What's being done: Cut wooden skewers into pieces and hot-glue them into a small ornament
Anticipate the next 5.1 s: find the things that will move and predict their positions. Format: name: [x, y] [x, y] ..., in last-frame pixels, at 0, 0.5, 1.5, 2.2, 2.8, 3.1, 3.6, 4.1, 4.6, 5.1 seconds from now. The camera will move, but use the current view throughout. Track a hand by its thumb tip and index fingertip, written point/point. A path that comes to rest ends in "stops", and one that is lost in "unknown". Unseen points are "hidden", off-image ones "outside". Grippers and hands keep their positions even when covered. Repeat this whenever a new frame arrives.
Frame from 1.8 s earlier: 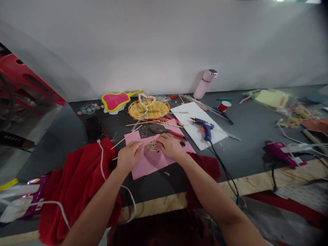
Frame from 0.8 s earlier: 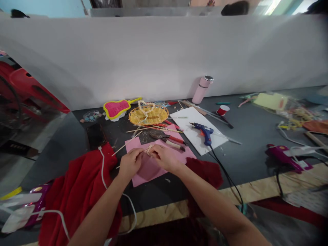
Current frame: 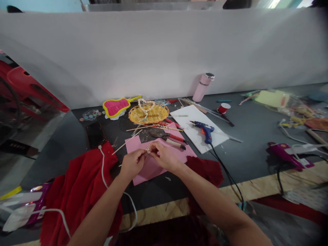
pruning shears with red and cream handles: [167, 137] [167, 137] [167, 137] [167, 137] [167, 137] [167, 137] [167, 137] [166, 136] [171, 134] [158, 141]
thin wooden skewer: [145, 152] [145, 152] [145, 154] [146, 154] [146, 154] [145, 154] [144, 152] [139, 150] [138, 149] [129, 144]
left hand: [143, 155]/[148, 153] [144, 156]/[148, 156] [145, 157]/[148, 157] [145, 157]/[147, 157] [145, 157]/[147, 157] [146, 157]/[148, 157] [145, 155]/[147, 155] [142, 152]/[143, 151] [140, 151]/[141, 149] [131, 146]/[133, 143]
right hand: [153, 153]/[150, 150] [153, 154]/[150, 151] [152, 155]/[150, 150] [151, 155]/[151, 151] [151, 156]/[150, 152] [151, 156]/[150, 151] [157, 148]/[152, 148] [167, 143]/[171, 141] [167, 137]/[167, 135] [161, 150]/[154, 145]

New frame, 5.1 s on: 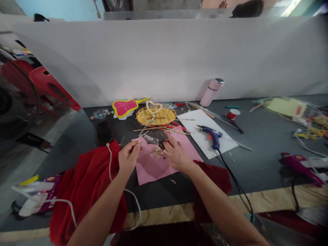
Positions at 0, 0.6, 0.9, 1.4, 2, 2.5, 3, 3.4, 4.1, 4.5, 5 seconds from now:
pruning shears with red and cream handles: [165, 143] [157, 147] [157, 146] [157, 149] [159, 149] [159, 148] [164, 144] stops
thin wooden skewer: [137, 143] [138, 146] [139, 145] [139, 148] [142, 149] [141, 148] [145, 146] stops
left hand: [139, 145]/[141, 143] [142, 147]/[145, 148] [143, 147]/[145, 149] [143, 148]/[146, 151] [145, 149]/[146, 156] [145, 148]/[146, 152] [143, 149]/[144, 155] [142, 148]/[143, 152] [144, 150]/[143, 153] [144, 150]/[141, 154] [144, 148]/[143, 150]
right hand: [167, 152]/[161, 146] [166, 155]/[159, 148] [165, 154]/[159, 149] [163, 154]/[158, 143] [164, 154]/[159, 140] [165, 153]/[160, 143] [167, 151]/[163, 138] stops

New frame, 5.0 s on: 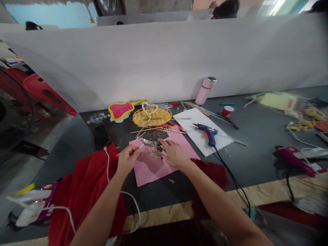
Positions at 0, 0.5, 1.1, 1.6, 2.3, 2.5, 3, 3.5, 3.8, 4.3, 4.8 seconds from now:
left hand: [140, 150]/[140, 152] [139, 150]/[138, 151] [141, 152]/[138, 157] [141, 155]/[137, 158] [140, 150]/[141, 152] [141, 151]/[140, 155] [140, 150]/[139, 154] [142, 154]/[138, 158] [140, 155]/[136, 159] [140, 150]/[139, 152] [140, 151]/[136, 156]

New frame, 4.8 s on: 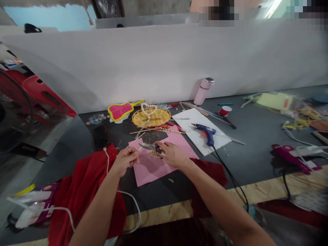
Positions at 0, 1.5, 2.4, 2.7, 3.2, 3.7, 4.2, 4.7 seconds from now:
pruning shears with red and cream handles: [157, 148] [158, 150] [158, 150] [157, 148] [157, 148] [158, 149] [157, 148] [165, 138]
thin wooden skewer: [139, 151] [139, 154] [139, 149] [139, 148] [139, 149] [139, 149] [139, 151] [133, 145]
left hand: [140, 151]/[136, 156] [140, 155]/[138, 159] [139, 152]/[141, 155] [139, 151]/[139, 155] [140, 150]/[138, 155] [140, 151]/[139, 156] [139, 152]/[137, 157] [134, 149]/[131, 153]
right hand: [162, 153]/[156, 142] [163, 155]/[155, 143] [164, 155]/[155, 147] [162, 155]/[157, 142] [163, 154]/[158, 144] [161, 154]/[156, 145] [162, 154]/[157, 144] [167, 146]/[166, 134]

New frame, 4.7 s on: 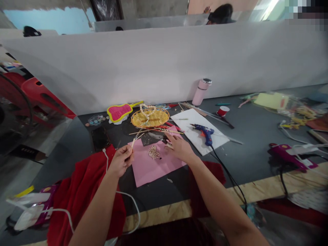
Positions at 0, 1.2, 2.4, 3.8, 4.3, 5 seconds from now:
thin wooden skewer: [132, 146] [150, 152] [148, 154] [142, 156] [141, 150] [147, 145]
left hand: [133, 149]/[131, 153] [147, 157]/[147, 156] [147, 157]/[147, 158] [147, 158]/[151, 156] [147, 157]/[151, 149] [117, 180]/[117, 164]
right hand: [166, 147]/[165, 134] [153, 157]/[152, 156] [155, 155]/[154, 158] [159, 151]/[158, 152] [157, 151]/[156, 153] [160, 147]/[159, 149]

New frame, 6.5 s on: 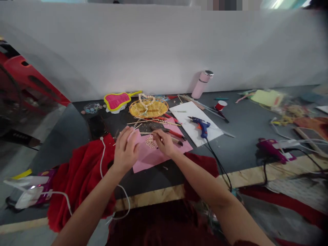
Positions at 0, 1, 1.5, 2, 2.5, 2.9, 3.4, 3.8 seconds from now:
pruning shears with red and cream handles: [166, 131] [166, 131] [166, 132] [166, 126] [150, 140] stops
thin wooden skewer: [143, 133] [144, 141] [139, 139] [137, 138] [131, 137] [129, 137] [130, 140] [130, 141]
left hand: [139, 145]/[138, 133] [137, 145]/[142, 142] [134, 143]/[140, 138] [134, 142]/[138, 138] [132, 139]/[133, 137] [131, 138]/[133, 137] [134, 140]/[137, 140] [134, 141]/[137, 142]
right hand: [154, 134]/[151, 137] [154, 138]/[153, 138] [167, 136]/[168, 135] [163, 130]/[162, 130] [153, 146]/[152, 146] [154, 147]/[150, 141] [152, 147]/[149, 141] [151, 147]/[149, 142]

